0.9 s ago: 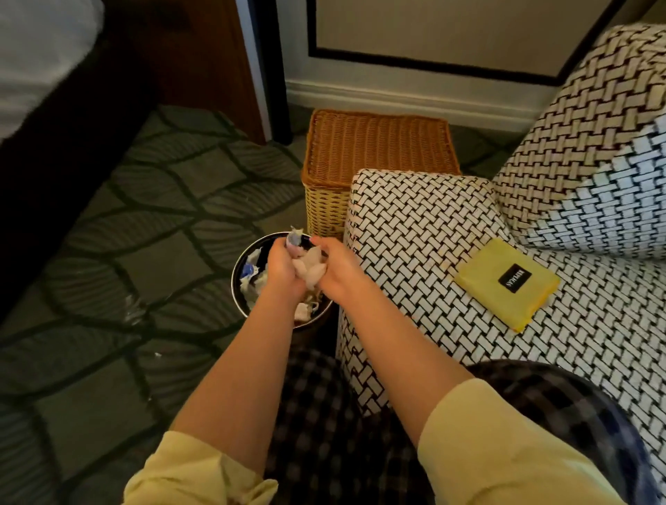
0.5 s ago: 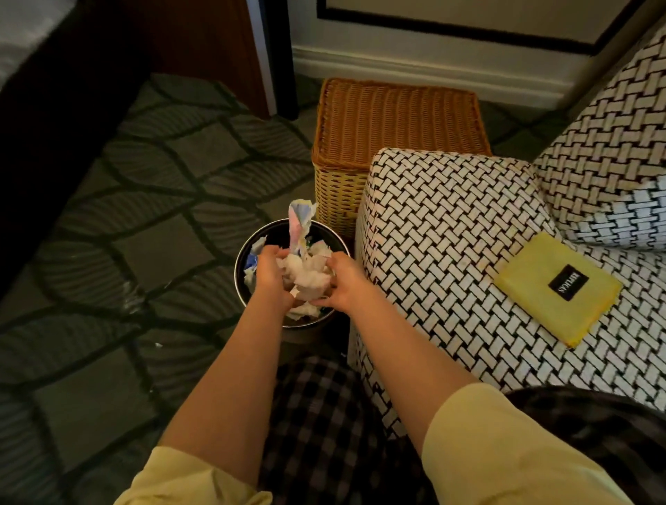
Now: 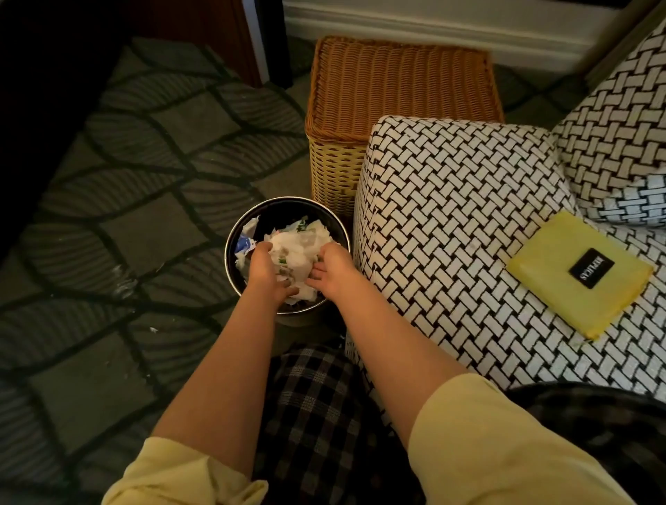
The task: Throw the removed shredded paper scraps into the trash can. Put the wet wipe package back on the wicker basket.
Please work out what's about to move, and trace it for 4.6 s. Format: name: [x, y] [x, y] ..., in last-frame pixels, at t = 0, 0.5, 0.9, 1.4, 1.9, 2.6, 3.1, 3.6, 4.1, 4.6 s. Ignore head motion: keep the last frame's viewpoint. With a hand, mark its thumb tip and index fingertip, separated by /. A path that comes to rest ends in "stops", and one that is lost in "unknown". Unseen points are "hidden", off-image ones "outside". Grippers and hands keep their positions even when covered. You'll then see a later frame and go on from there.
bunch of white paper scraps: [296, 258] [300, 266] [315, 286] stops
yellow wet wipe package: [581, 274] [581, 274] [581, 274] [581, 274] [582, 274] [610, 270] [654, 284] [659, 287] [661, 285] [627, 280]
left hand: [280, 246]/[284, 252] [272, 261]/[271, 261] [316, 233]/[326, 236] [544, 229]/[550, 210] [582, 336]/[608, 251] [637, 291]/[631, 272] outside outside outside [631, 296]/[649, 307]
right hand: [320, 252]/[314, 251] [328, 253]/[318, 254] [358, 237]/[343, 234] [587, 220]/[554, 189] [655, 331]/[634, 296] [607, 317]/[615, 282] outside outside/[640, 282] outside/[665, 272] outside

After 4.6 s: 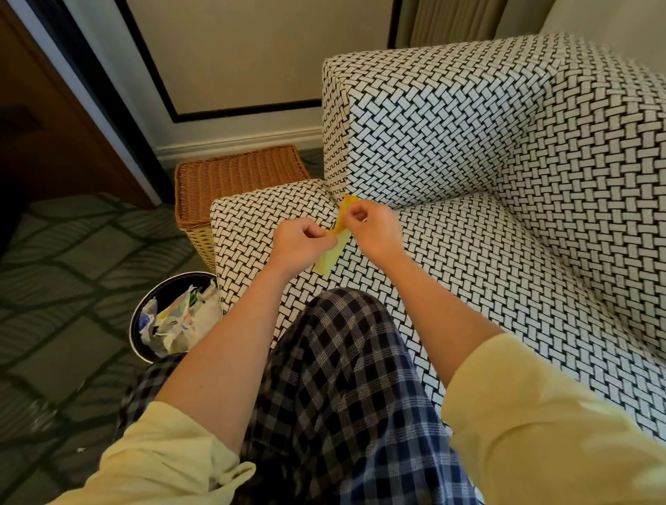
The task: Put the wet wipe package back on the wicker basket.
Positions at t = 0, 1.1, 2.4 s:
yellow wet wipe package: [335, 237] [273, 188] [271, 185]
left hand: [331, 243]/[327, 244] [257, 179]/[257, 178] [259, 192]/[256, 189]
right hand: [346, 212]/[343, 218] [286, 175]/[286, 175] [281, 189]/[279, 190]

